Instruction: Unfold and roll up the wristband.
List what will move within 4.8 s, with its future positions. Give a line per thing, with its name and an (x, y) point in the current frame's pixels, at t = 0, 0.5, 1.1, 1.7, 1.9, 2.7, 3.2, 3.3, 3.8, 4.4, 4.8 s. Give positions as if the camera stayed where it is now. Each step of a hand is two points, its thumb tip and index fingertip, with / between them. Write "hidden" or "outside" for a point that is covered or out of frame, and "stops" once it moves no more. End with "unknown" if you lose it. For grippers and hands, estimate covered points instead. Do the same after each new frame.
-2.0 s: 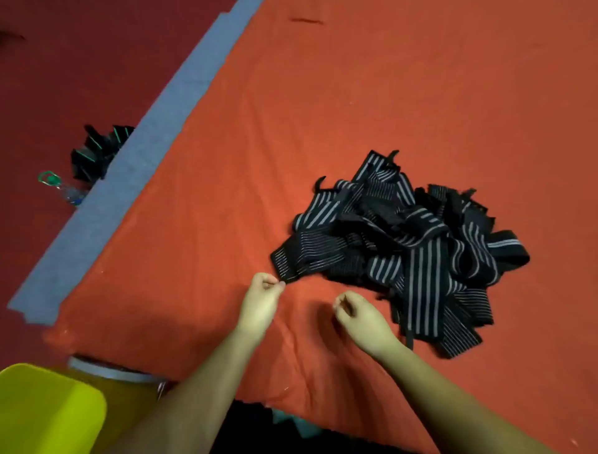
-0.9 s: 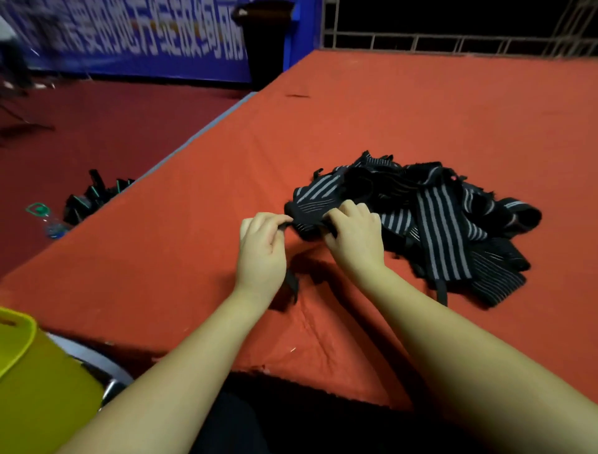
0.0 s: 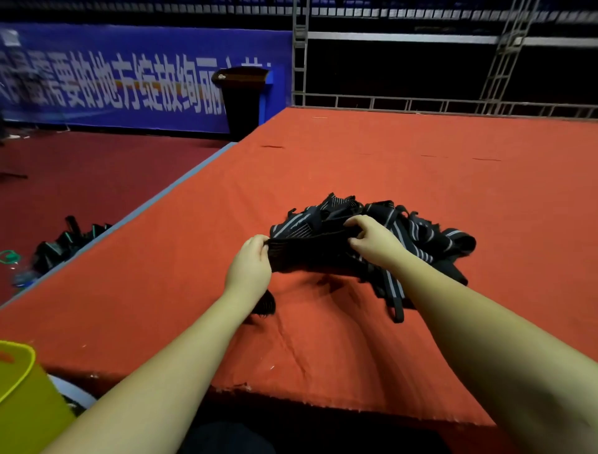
black wristband with thin white stripes: (306, 251) (275, 239) (244, 267) (273, 250) (295, 253) (345, 328) (338, 344) (338, 344) (330, 341) stops
black wristband with thin white stripes: hidden hidden (330, 210) (345, 218) (345, 218) (345, 218) (345, 218) (345, 218) (345, 218) (328, 224) (330, 222)
left hand: (261, 247)/(269, 244) (242, 237)/(249, 234) (223, 241)/(233, 235) (280, 227)/(290, 226) (272, 230)/(282, 229) (237, 325)/(257, 324) (235, 342)/(245, 347) (232, 342)/(242, 347) (261, 294)/(271, 293) (328, 247)/(314, 221) (322, 245)/(308, 227)
right hand: (353, 239)/(345, 223) (345, 207)/(338, 209) (338, 221)/(344, 208) (294, 271)/(290, 264) (336, 267)/(341, 266) (460, 348)/(439, 340) (451, 358)/(442, 362) (453, 357)/(443, 364) (377, 313)/(375, 318) (334, 237)/(335, 220) (337, 221)/(350, 198)

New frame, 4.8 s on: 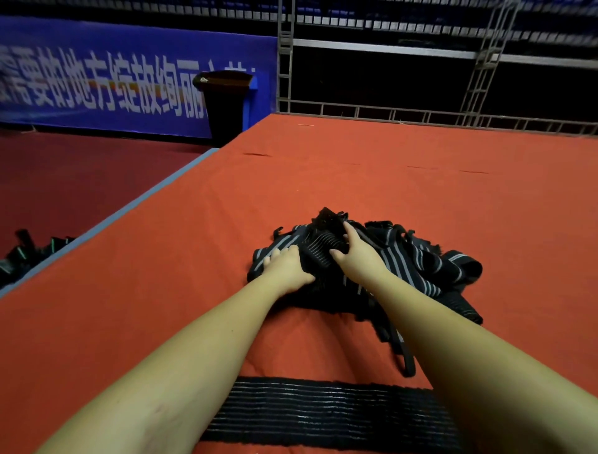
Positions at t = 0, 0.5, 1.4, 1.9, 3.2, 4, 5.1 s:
black wristband with thin white stripes: (327, 414) (327, 414) (327, 414) (327, 414) (327, 414) (327, 414) (330, 436)
black wristband with thin white stripes: (322, 248) (316, 253) (266, 229) (283, 227) (335, 336) (330, 401) (331, 410)
left hand: (314, 276)/(297, 253) (305, 258)/(308, 252) (257, 217)/(266, 210) (273, 174)/(278, 172) (206, 327)/(208, 318) (212, 374)/(214, 374) (208, 392)/(207, 382)
right hand: (332, 248)/(346, 221) (333, 220)/(336, 224) (335, 201)/(340, 205) (311, 241)/(313, 239) (474, 361)/(465, 359) (471, 402)/(480, 415) (470, 418)/(485, 427)

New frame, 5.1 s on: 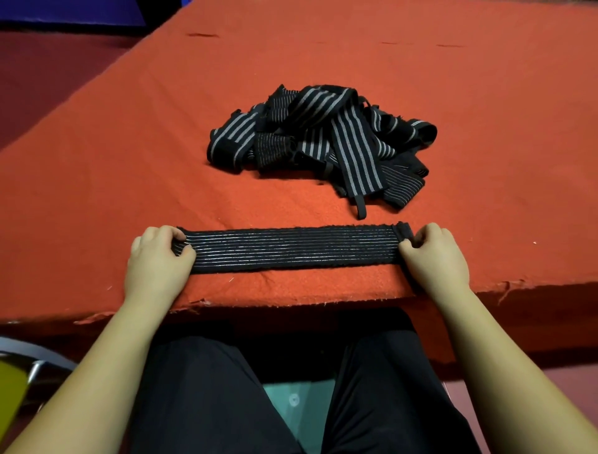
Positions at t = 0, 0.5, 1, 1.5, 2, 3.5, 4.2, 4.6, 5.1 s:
black wristband with thin white stripes: (294, 262) (296, 258) (349, 191) (366, 255) (302, 275) (296, 278) (297, 271) stops
black wristband with thin white stripes: (294, 247) (296, 246) (350, 177) (356, 235) (301, 266) (297, 274) (298, 269) stops
left hand: (184, 246)/(183, 240) (212, 241)/(216, 229) (376, 87)/(377, 91) (313, 145)/(332, 125) (283, 244)/(297, 229) (287, 248)/(292, 241) (284, 243)/(291, 227) stops
right hand: (407, 238)/(417, 243) (401, 238)/(400, 233) (414, 95)/(397, 55) (379, 119)/(359, 125) (311, 230)/(302, 229) (312, 245)/(310, 247) (312, 244)/(300, 229) (311, 240)/(312, 245) (310, 240)/(298, 229)

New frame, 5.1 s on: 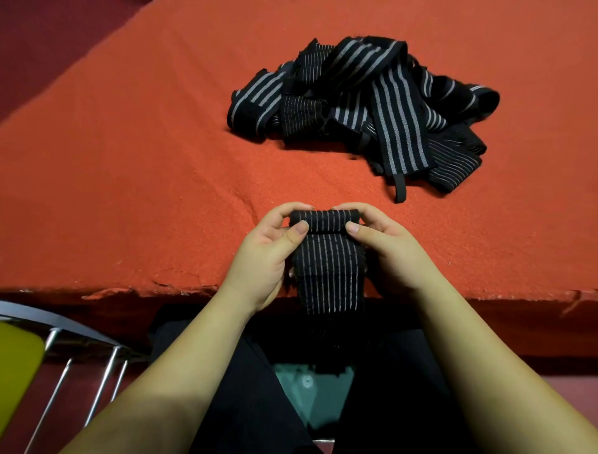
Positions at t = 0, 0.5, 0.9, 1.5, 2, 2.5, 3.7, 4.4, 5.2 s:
black wristband with thin white stripes: (327, 260) (328, 262) (325, 254) (325, 253) (320, 252) (320, 247) (319, 239) (323, 243) (317, 246)
black wristband with thin white stripes: (327, 255) (329, 257) (325, 250) (325, 249) (320, 249) (320, 244) (319, 239) (323, 243) (317, 246)
left hand: (310, 223)/(316, 209) (317, 230)/(318, 223) (310, 225)/(319, 218) (303, 232)/(315, 209) (303, 215)/(318, 214) (306, 219)/(316, 203) (304, 212)/(310, 207) (310, 228)/(315, 200) (300, 213)/(311, 212)
right hand: (341, 226)/(327, 212) (352, 225)/(342, 226) (346, 225)/(333, 201) (345, 232)/(335, 208) (343, 227)/(334, 194) (343, 228)/(331, 202) (339, 221)/(325, 197) (344, 224)/(340, 208) (343, 221)/(333, 197)

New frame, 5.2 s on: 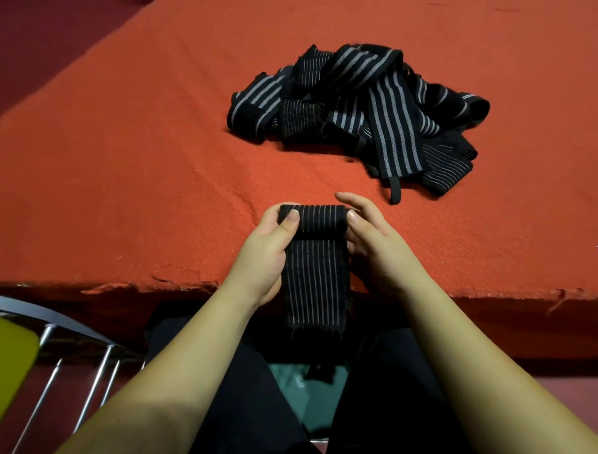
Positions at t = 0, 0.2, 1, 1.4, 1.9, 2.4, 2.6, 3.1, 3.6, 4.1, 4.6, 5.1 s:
black wristband with thin white stripes: (315, 243) (311, 240) (324, 231) (320, 238) (321, 233) (317, 235) (313, 233) (280, 189) (149, 119) (86, 106) (95, 117) (92, 118)
black wristband with thin white stripes: (315, 243) (311, 240) (324, 231) (320, 238) (321, 233) (317, 235) (313, 233) (280, 189) (149, 119) (86, 106) (95, 117) (92, 118)
left hand: (299, 211)/(309, 211) (299, 217)/(303, 205) (316, 208)/(314, 207) (301, 208)/(307, 210) (309, 209)/(301, 203) (304, 209)/(309, 213) (304, 221)/(302, 211) (279, 200)/(270, 172) (142, 126)/(126, 113) (81, 104)/(61, 111) (82, 113)/(70, 123) (147, 135)/(143, 129)
right hand: (340, 219)/(331, 196) (331, 218)/(319, 207) (337, 226)/(332, 199) (332, 224)/(323, 206) (337, 225)/(329, 203) (330, 244)/(334, 229) (336, 218)/(324, 209) (303, 195)/(292, 173) (168, 111)/(157, 108) (95, 97)/(92, 106) (109, 106)/(113, 107) (210, 145)/(198, 147)

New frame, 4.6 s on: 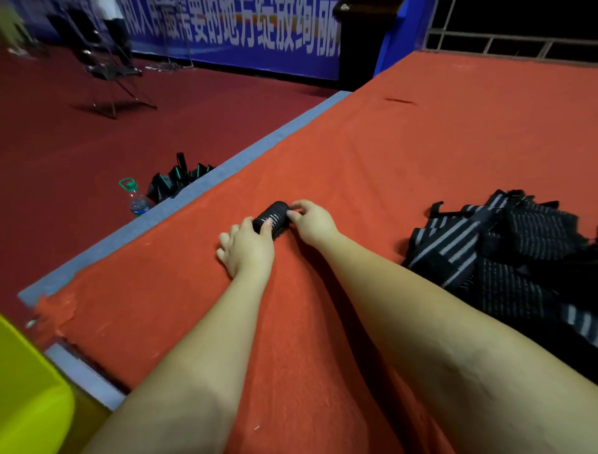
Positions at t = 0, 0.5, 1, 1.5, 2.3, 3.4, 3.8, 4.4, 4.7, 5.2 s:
black wristband with wide grey stripes: (575, 281) (575, 281) (575, 281) (590, 288) (583, 271) (505, 342) outside (552, 420) (515, 449) outside
left hand: (266, 218)/(251, 219) (329, 278)/(324, 267) outside (589, 280)/(553, 246) (589, 221)/(568, 227) unknown
right hand: (288, 213)/(289, 211) (400, 320)/(385, 319) outside outside outside outside outside outside outside outside

